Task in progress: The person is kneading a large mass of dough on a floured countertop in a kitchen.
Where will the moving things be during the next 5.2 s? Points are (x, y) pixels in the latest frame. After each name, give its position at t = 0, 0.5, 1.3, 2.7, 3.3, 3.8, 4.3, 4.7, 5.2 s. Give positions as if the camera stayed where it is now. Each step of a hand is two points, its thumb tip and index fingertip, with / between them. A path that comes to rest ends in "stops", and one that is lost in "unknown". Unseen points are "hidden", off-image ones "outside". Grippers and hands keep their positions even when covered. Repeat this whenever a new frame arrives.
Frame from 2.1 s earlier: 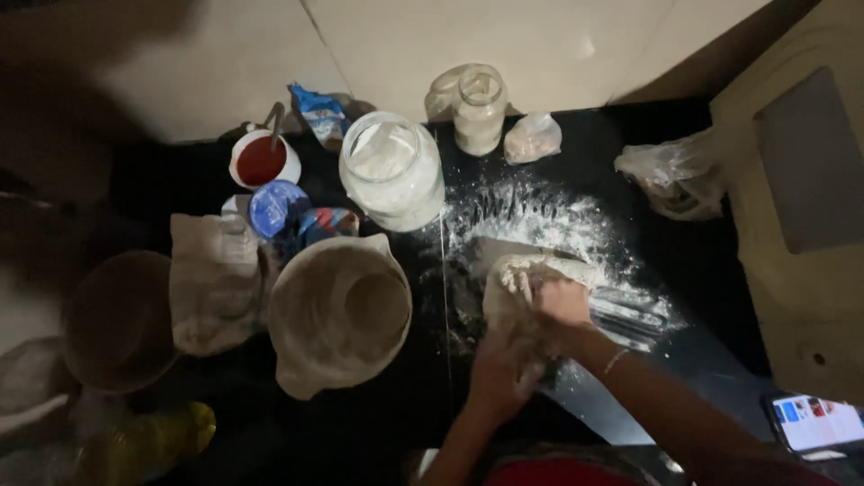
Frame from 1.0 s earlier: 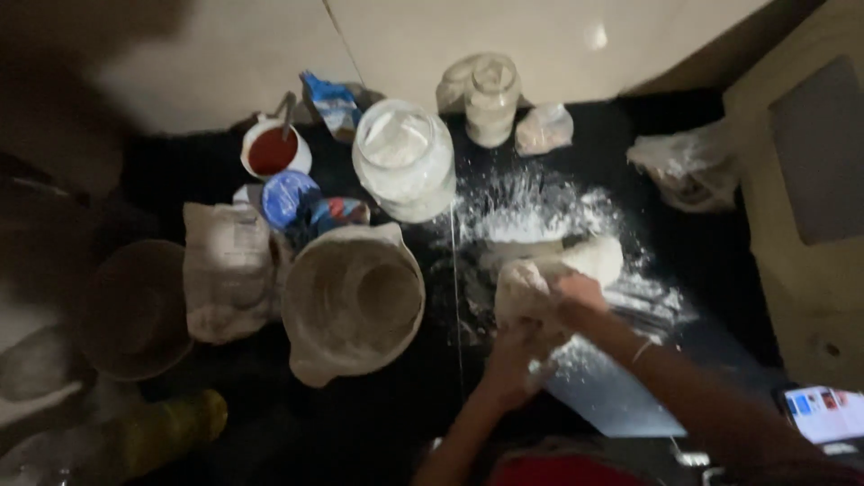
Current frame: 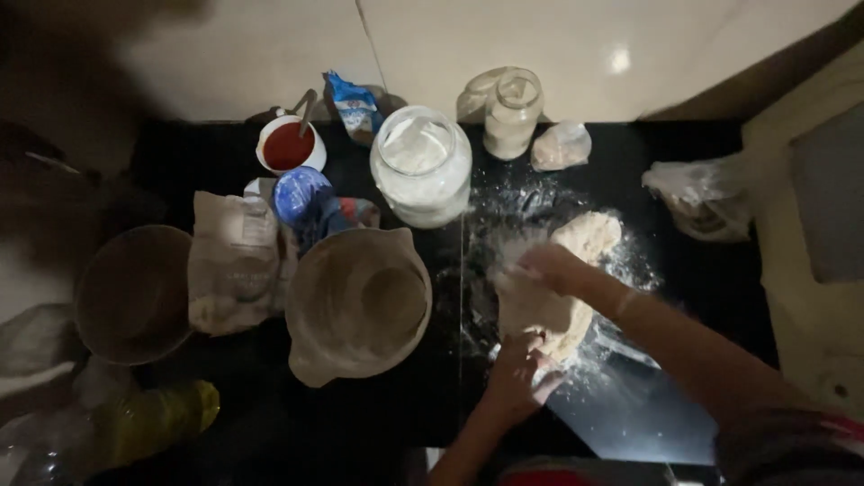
large mass of dough: (553, 290) (544, 278) (555, 293) (575, 304) (562, 302) (567, 288) (553, 307) (556, 289) (551, 314)
left hand: (561, 371)/(548, 359) (557, 373)/(542, 355) (529, 356)/(542, 349) (568, 383)/(557, 326) (591, 403)/(562, 335) (588, 386)/(557, 320) (537, 347)/(537, 336) (523, 314)/(521, 306) (505, 305)/(506, 306)
right hand: (510, 261)/(523, 271) (496, 260)/(517, 264) (529, 306)/(553, 312) (591, 206)/(591, 195) (535, 228)/(538, 227) (529, 183)/(533, 203) (530, 272)/(549, 279) (517, 193)/(530, 188) (549, 298)/(561, 295)

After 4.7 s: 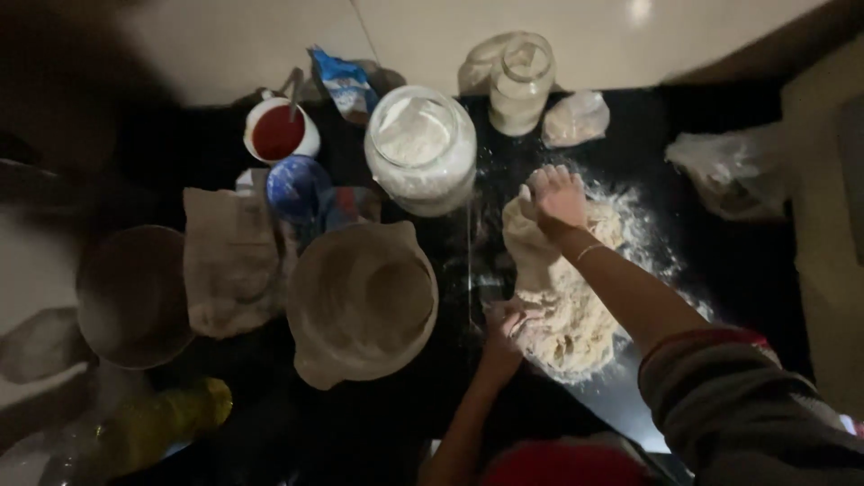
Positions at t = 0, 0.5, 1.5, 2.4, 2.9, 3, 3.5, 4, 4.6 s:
large mass of dough: (564, 290) (559, 314) (551, 301) (579, 322) (561, 314) (557, 313) (541, 268) (532, 271) (546, 290)
left hand: (528, 317)/(526, 307) (510, 305)/(511, 303) (445, 306)/(467, 293) (527, 293)/(527, 282) (503, 312)/(495, 283) (518, 349)/(510, 301) (553, 354)/(527, 298) (565, 364)/(550, 303) (558, 385)/(561, 353)
right hand: (523, 183)/(537, 178) (556, 299)/(570, 296) (508, 247)/(518, 250) (628, 284)/(630, 291) (556, 270)/(558, 251) (563, 261)/(548, 246) (490, 218)/(507, 203) (485, 184)/(512, 197) (530, 250)/(545, 263)

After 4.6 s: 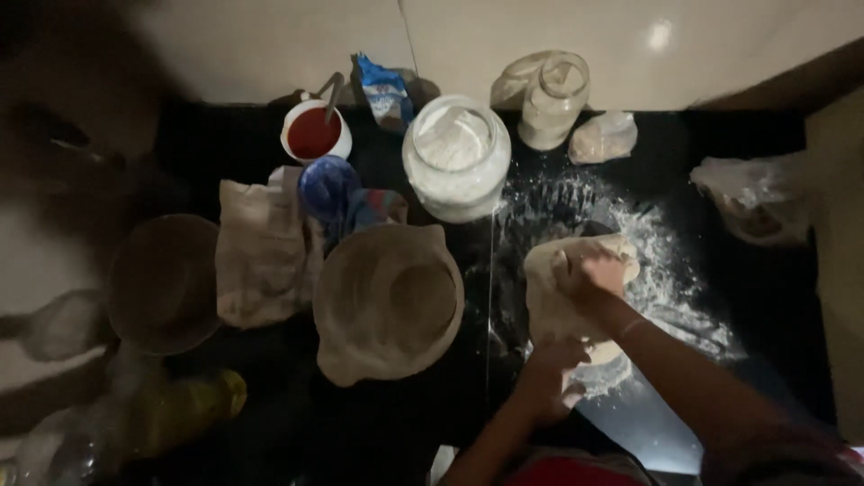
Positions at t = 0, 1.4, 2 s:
large mass of dough: (572, 297) (566, 280) (572, 316)
right hand: (559, 257)/(572, 271) (550, 193)/(557, 192) (550, 302)/(574, 306)

